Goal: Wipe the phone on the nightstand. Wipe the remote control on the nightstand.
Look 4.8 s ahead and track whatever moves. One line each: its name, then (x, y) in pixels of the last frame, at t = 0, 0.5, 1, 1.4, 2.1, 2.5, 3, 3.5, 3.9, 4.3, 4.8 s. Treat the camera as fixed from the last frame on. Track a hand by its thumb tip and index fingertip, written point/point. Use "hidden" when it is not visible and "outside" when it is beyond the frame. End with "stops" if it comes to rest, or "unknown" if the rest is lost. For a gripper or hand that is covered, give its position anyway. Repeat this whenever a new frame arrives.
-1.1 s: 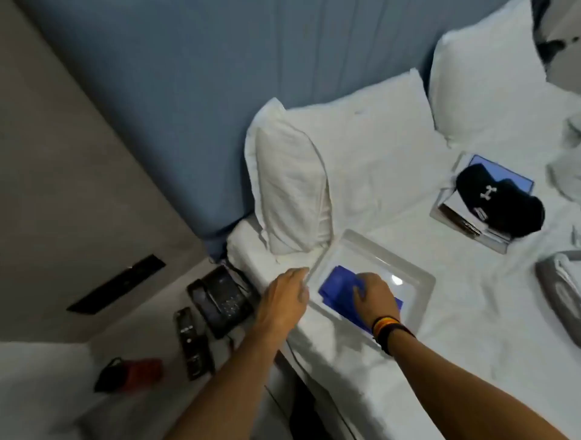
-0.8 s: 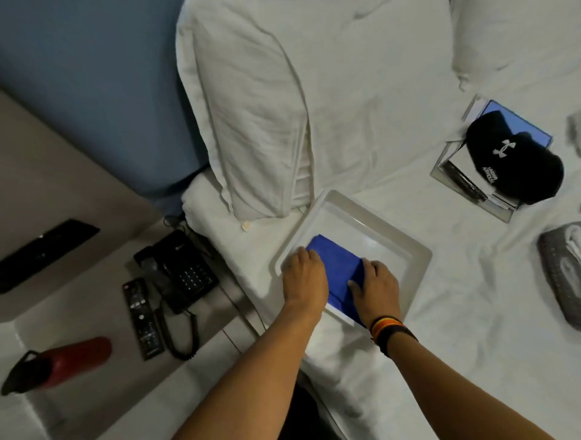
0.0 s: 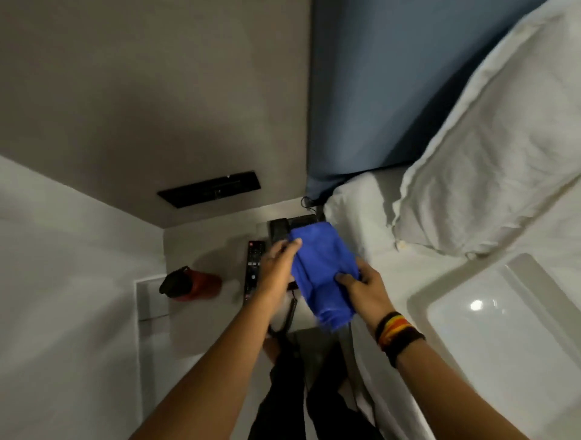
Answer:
blue cloth: (323, 272) (279, 247) (293, 269) (308, 273) (311, 293) (265, 279) (268, 258) (269, 278) (288, 285) (309, 280) (257, 248)
black remote control: (254, 269) (254, 269) (254, 269) (254, 269) (254, 269) (254, 269) (254, 269) (254, 269) (254, 269) (252, 278) (242, 288)
left hand: (299, 242)/(302, 243) (263, 264)/(271, 265) (270, 264)/(275, 266) (272, 252)/(267, 241) (287, 263)/(281, 237) (272, 280)/(267, 262) (264, 251)/(266, 244) (260, 283)/(266, 271) (254, 253)/(277, 253) (264, 295)/(242, 287) (238, 275)/(258, 288)
right hand: (340, 277)/(336, 265) (276, 243)/(287, 216) (285, 270)/(280, 245) (319, 274)/(312, 241) (319, 290)/(312, 264) (285, 244)/(274, 252) (288, 249)/(285, 226) (289, 248)/(286, 227) (283, 263)/(284, 268) (308, 274)/(308, 273) (266, 258)/(244, 230)

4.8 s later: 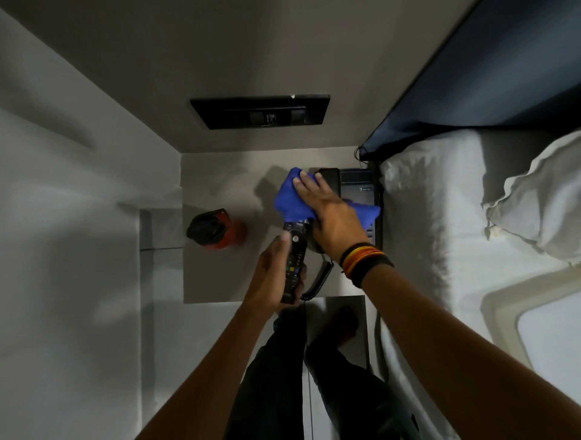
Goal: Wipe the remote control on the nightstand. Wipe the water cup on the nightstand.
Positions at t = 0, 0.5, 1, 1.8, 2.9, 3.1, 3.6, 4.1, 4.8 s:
blue cloth: (310, 201) (321, 248) (300, 299) (296, 301) (279, 215) (210, 179) (280, 274) (273, 297) (270, 274)
black remote control: (294, 249) (283, 259) (283, 254) (273, 231) (279, 223) stops
red water bottle with black lid: (217, 230) (217, 230) (217, 230) (217, 230) (225, 209) (232, 206) (211, 204) (196, 209) (204, 218)
left hand: (291, 233)/(307, 251) (252, 252)/(294, 262) (255, 248)/(288, 251) (265, 227)/(285, 240) (220, 182)/(211, 178) (199, 153)/(206, 166) (180, 155)/(180, 173) (168, 168)/(165, 189) (214, 225)/(159, 197)
right hand: (319, 215)/(298, 175) (335, 238)/(313, 223) (313, 289)/(292, 271) (314, 307)/(292, 281) (295, 216)/(286, 193) (245, 196)/(212, 164) (288, 278)/(272, 257) (279, 305)/(262, 290) (272, 241)/(272, 238)

